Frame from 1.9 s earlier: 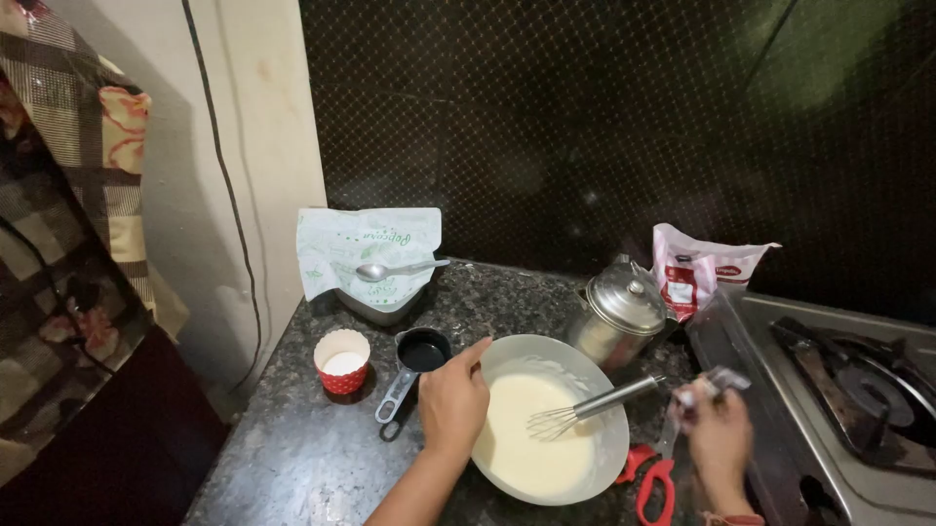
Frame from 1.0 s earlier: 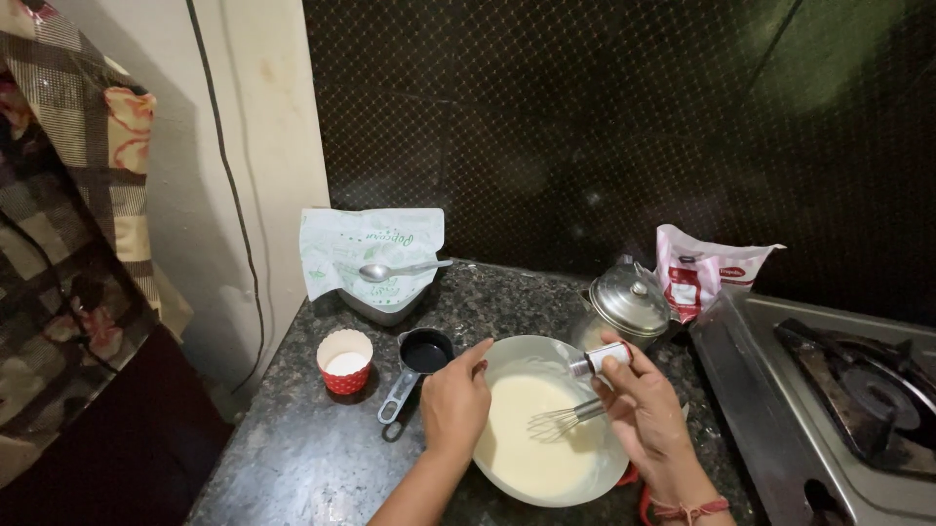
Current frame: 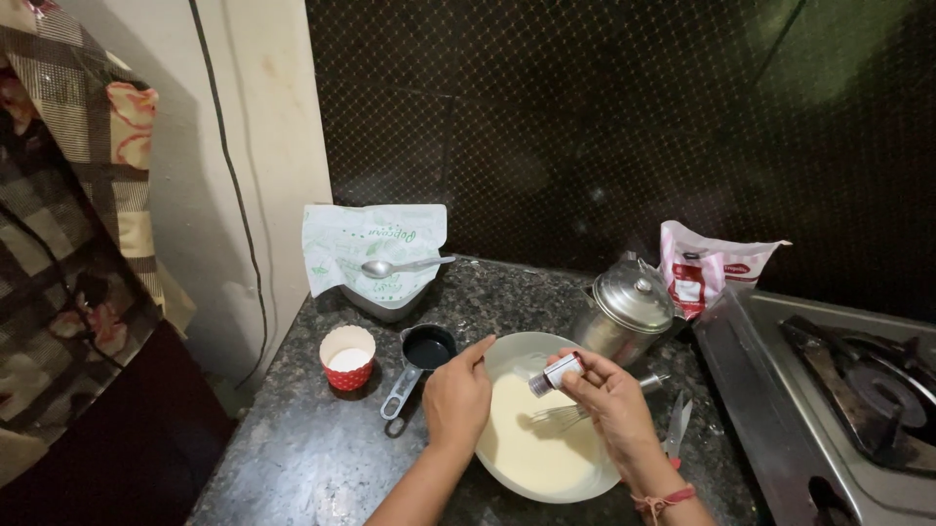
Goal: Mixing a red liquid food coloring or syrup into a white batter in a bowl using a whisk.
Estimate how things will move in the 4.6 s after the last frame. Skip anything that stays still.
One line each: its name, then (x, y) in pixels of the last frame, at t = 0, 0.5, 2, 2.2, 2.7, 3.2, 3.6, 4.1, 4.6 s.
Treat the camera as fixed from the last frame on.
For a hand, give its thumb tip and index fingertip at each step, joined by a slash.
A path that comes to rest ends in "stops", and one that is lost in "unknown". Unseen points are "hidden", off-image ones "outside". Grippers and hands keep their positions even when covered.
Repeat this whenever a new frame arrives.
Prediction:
small food coloring bottle: (559, 374) (549, 368) (577, 329) (576, 329) (572, 333) (569, 335) (570, 335) (579, 337) (564, 370)
right hand: (567, 372)/(559, 353) (555, 368)/(550, 349) (586, 330)/(581, 303) (584, 330)/(580, 306) (578, 334)/(573, 308) (575, 338)/(574, 313) (576, 335)/(573, 312) (591, 331)/(577, 322) (581, 362)/(569, 356)

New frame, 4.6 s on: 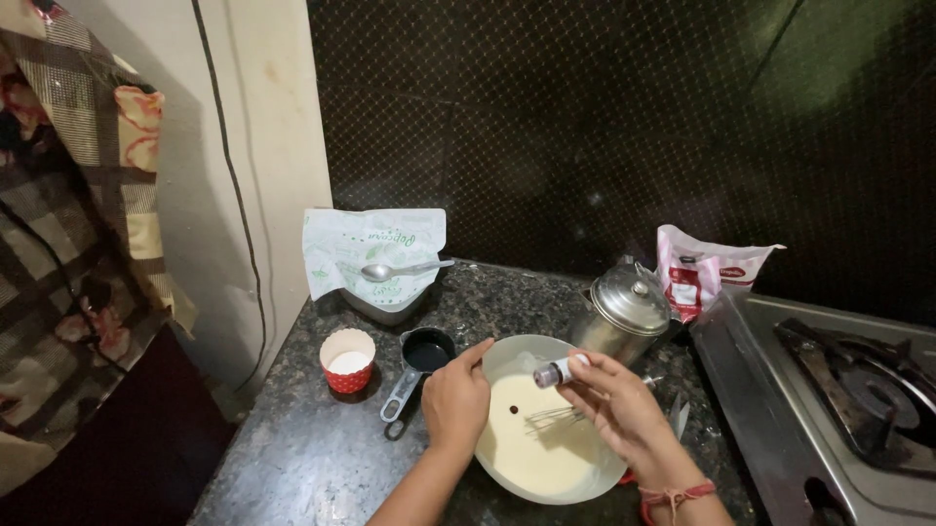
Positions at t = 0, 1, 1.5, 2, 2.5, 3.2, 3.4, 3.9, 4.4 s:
small food coloring bottle: (560, 371) (547, 388) (611, 373) (701, 365) (669, 393) (658, 403) stops
right hand: (577, 364)/(566, 357) (550, 391)/(553, 367) (608, 379)/(604, 354) (679, 373)/(696, 352) (648, 404)/(657, 385) (641, 413)/(650, 398) (642, 415)/(650, 398) (677, 405)/(671, 393) (600, 396)/(600, 403)

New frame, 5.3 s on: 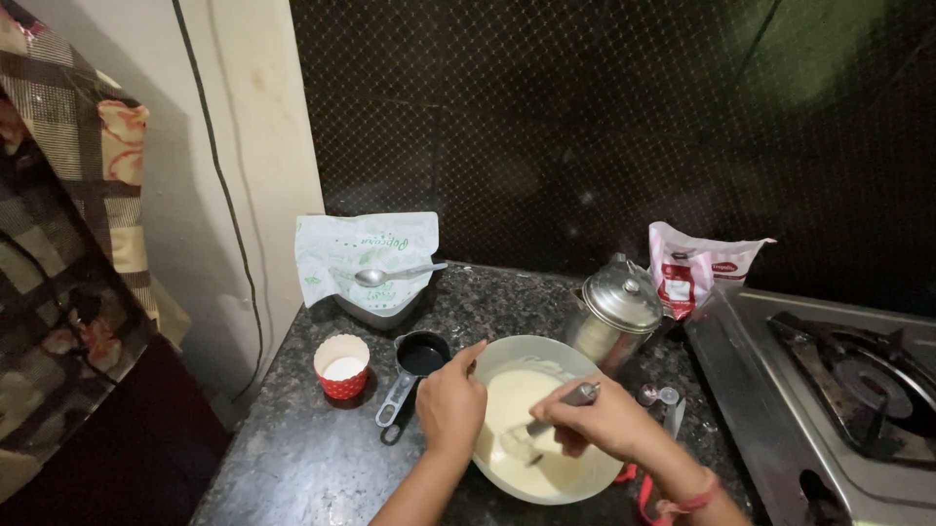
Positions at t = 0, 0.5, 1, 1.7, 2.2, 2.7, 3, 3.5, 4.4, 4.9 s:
metal whisk: (550, 419) (556, 388) (586, 393) (581, 386) (580, 437) (574, 396) (575, 407) (577, 409) stops
right hand: (542, 409)/(538, 417) (545, 388)/(538, 385) (583, 386)/(578, 387) (574, 382)/(571, 382) (580, 421)/(576, 431) (574, 392)/(564, 388) (577, 403)/(568, 402) stops

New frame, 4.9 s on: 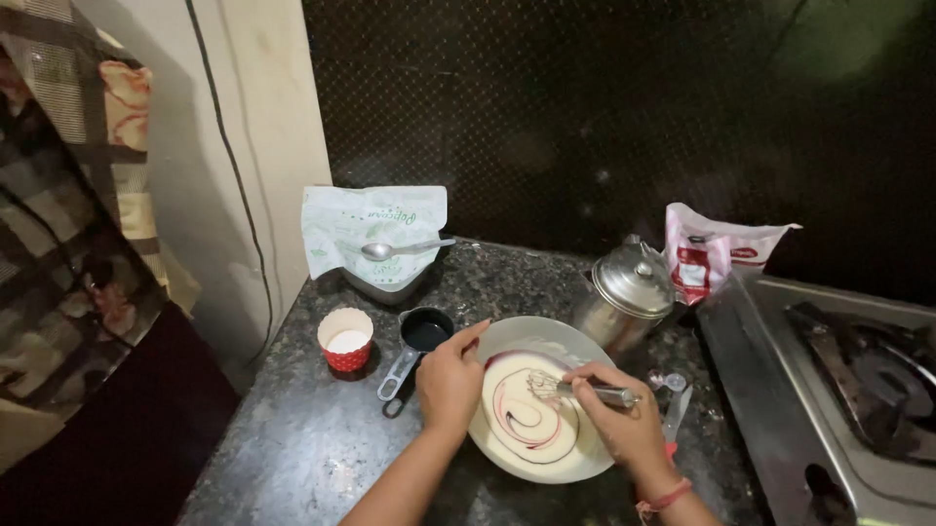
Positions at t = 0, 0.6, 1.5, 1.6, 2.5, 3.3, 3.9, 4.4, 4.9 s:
metal whisk: (575, 392) (578, 386) (580, 370) (579, 371) (579, 382) (577, 393) (590, 393) (591, 369) (580, 381)
left hand: (471, 344)/(482, 322) (480, 333)/(492, 311) (486, 358)/(490, 319) (484, 359)/(490, 317) (481, 337)/(478, 314) stops
right hand: (577, 383)/(569, 383) (579, 380)/(574, 376) (584, 361)/(576, 361) (582, 363)/(575, 364) (582, 373)/(578, 372) (578, 393)/(569, 384) (609, 375)/(587, 382) (610, 351)/(589, 360) (587, 367)/(575, 372)

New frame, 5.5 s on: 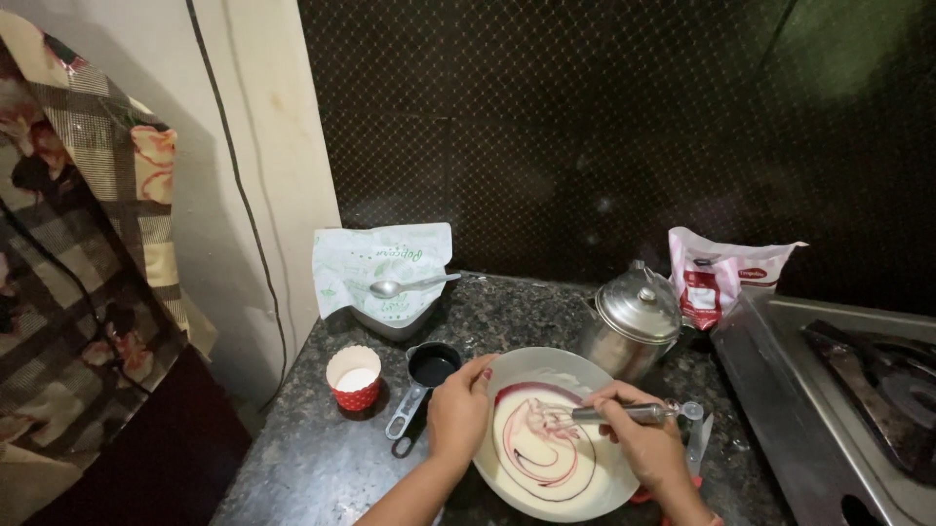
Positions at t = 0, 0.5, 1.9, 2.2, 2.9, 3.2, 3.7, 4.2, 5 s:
metal whisk: (591, 416) (596, 440) (546, 408) (552, 436) (616, 459) (629, 432) (614, 392) (569, 378) (564, 454)
left hand: (484, 370)/(492, 356) (485, 370)/(492, 359) (482, 388)/(492, 355) (484, 386)/(492, 355) (495, 392)/(497, 357) (491, 391)/(498, 357) stops
right hand: (601, 400)/(588, 407) (600, 416)/(592, 433) (542, 399)/(539, 405) (558, 429)/(546, 431) (617, 445)/(608, 453) (627, 415)/(627, 424) (615, 379)/(610, 383) (572, 372)/(568, 367) (566, 455)/(555, 450)

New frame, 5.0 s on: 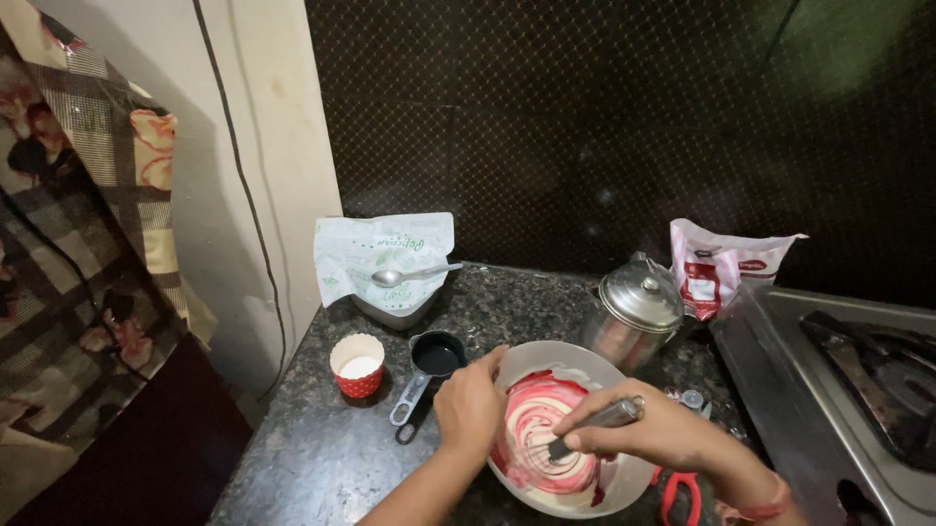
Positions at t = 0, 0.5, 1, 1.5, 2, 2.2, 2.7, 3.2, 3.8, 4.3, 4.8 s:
metal whisk: (570, 441) (641, 439) (617, 379) (558, 405) (584, 450) (600, 452) (614, 414) (577, 394) (585, 400) (611, 398) (622, 389)
right hand: (572, 442)/(561, 437) (640, 422)/(635, 435) (612, 373)/(611, 376) (560, 400)/(548, 396) (589, 445)/(577, 444) (608, 446)/(595, 450) (613, 411)/(607, 411) (582, 392)/(570, 387) (589, 387)/(587, 391) (633, 375)/(615, 383) (642, 362)/(623, 373)

